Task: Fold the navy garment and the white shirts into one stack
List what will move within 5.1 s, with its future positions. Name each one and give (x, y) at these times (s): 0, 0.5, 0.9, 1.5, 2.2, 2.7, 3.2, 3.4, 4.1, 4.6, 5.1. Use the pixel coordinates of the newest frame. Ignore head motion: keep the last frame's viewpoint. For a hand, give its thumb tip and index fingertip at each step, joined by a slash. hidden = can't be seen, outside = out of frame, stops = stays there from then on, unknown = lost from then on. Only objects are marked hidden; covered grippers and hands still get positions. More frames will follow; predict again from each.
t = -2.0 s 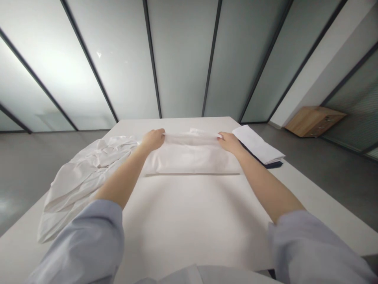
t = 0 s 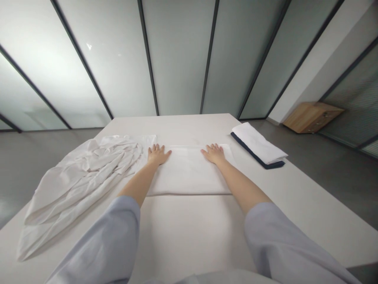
white shirt: (189, 169) (191, 168) (188, 156) (187, 157) (188, 158) (188, 152) (190, 167) (189, 167) (188, 168) (189, 170) (190, 172)
left hand: (171, 151)/(163, 146) (189, 168)/(182, 162) (188, 158)/(180, 150) (176, 165)/(170, 157) (176, 173)/(174, 161) (189, 168)/(180, 159) (177, 158)/(176, 154) (168, 157)/(162, 156) (168, 151)/(168, 148) (166, 154)/(159, 145) (170, 157)/(171, 151)
right hand: (201, 150)/(206, 146) (208, 150)/(212, 144) (191, 155)/(191, 155) (197, 162)/(201, 155) (219, 152)/(225, 146) (191, 159)/(194, 152) (201, 159)/(198, 155) (206, 156)/(204, 151) (209, 153)/(209, 153) (212, 154)/(213, 147) (210, 157)/(206, 150)

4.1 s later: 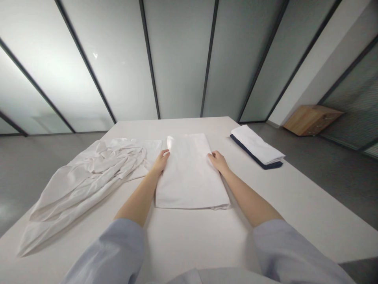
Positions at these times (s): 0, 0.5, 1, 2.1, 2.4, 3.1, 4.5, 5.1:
white shirt: (189, 170) (189, 171) (191, 173) (190, 158) (188, 128) (188, 153) (190, 154) (188, 158)
left hand: (169, 153)/(169, 150) (168, 155)/(161, 148) (171, 158)/(172, 153) (166, 136)/(163, 136) (163, 122)/(164, 117) (170, 168)/(174, 159) (169, 163)/(170, 160) (165, 156)/(165, 156)
right hand: (209, 154)/(209, 154) (211, 155)/(213, 149) (210, 158)/(206, 152) (216, 129)/(216, 129) (216, 120)/(215, 117) (211, 166)/(204, 157) (211, 162)/(207, 159) (211, 156)/(210, 157)

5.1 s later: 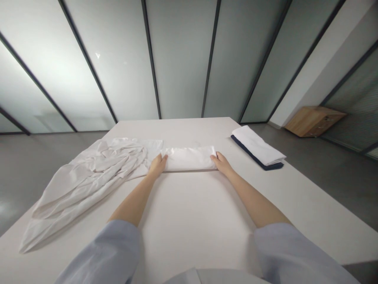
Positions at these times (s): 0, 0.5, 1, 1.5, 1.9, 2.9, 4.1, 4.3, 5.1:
white shirt: (189, 159) (189, 160) (189, 161) (189, 162) (190, 162) (187, 164) (255, 137) (256, 138) (260, 142)
left hand: (165, 156)/(165, 156) (163, 159)/(163, 149) (178, 164)/(175, 156) (181, 173)/(175, 156) (177, 168)/(173, 155) (162, 154)/(160, 150) (162, 155)/(162, 153) stops
right hand: (211, 156)/(211, 157) (211, 157)/(210, 150) (209, 158)/(207, 155) (208, 160)/(205, 154) (207, 161)/(208, 159) (191, 166)/(192, 164) (259, 131)/(266, 135) unknown

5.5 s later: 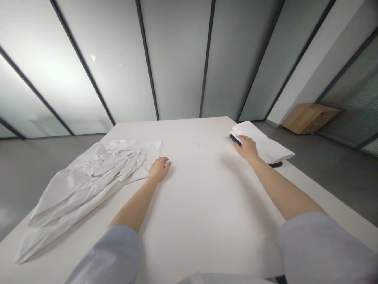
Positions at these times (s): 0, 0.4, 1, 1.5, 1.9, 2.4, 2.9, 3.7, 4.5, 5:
white shirt: (105, 164) (105, 164) (105, 164) (109, 164) (115, 151) (164, 153) (153, 162) (196, 162) (189, 166) (192, 171)
white shirt: (70, 201) (70, 201) (70, 201) (70, 201) (80, 185) (123, 172) (106, 169) stops
left hand: (169, 162)/(169, 161) (171, 166)/(170, 163) (162, 162)/(161, 157) (132, 162)/(127, 161) (130, 139)/(128, 137) (181, 161)/(181, 157) (150, 171)/(152, 165) (195, 165)/(197, 155) (165, 151)/(165, 148) (178, 161)/(182, 161)
right hand: (233, 143)/(234, 138) (200, 164)/(198, 160) (201, 164)/(199, 160) (201, 164)/(199, 161) (201, 163)/(200, 161) (205, 159)/(203, 158) (205, 160)/(202, 159) (223, 150)/(221, 147) (197, 169)/(200, 172) (193, 169)/(195, 159)

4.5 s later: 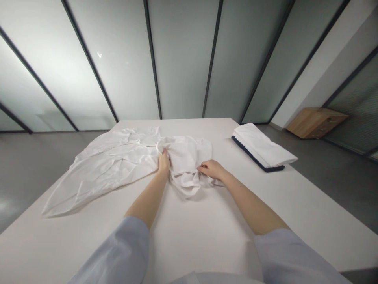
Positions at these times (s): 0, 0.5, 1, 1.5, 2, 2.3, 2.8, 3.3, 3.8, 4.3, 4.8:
white shirt: (189, 166) (192, 171) (195, 167) (193, 183) (192, 183) (189, 182) (199, 167) (197, 161) (186, 160) (186, 161) (191, 152)
left hand: (166, 150)/(167, 147) (179, 161)/(182, 160) (165, 153)/(157, 145) (175, 157)/(172, 152) (178, 160)/(178, 153) (171, 150)/(170, 150) (194, 178)/(191, 163) unknown
right hand: (197, 169)/(201, 172) (193, 169)/(195, 158) (213, 160)/(215, 159) (203, 163)/(205, 164) (202, 167)/(196, 164) (201, 165)/(198, 163) (206, 159)/(211, 155) (224, 150)/(222, 153) (204, 162)/(201, 160) (198, 165)/(200, 170) (230, 139)/(227, 143)

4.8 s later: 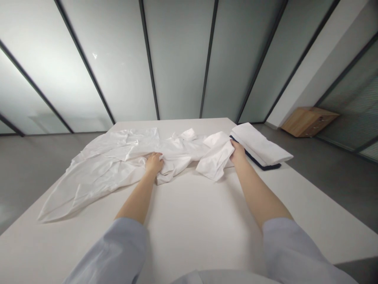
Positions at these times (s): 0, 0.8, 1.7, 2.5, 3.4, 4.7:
white shirt: (190, 152) (191, 151) (192, 145) (192, 141) (195, 157) (190, 177)
left hand: (161, 160)/(162, 155) (181, 173)/(180, 166) (167, 158)/(166, 155) (159, 136)/(160, 136) (176, 163)/(177, 157) (181, 168)/(173, 159)
right hand: (228, 138)/(225, 142) (203, 167)/(202, 163) (222, 156)/(226, 155) (228, 135)/(230, 135) (198, 171)/(198, 165) (203, 165)/(205, 156)

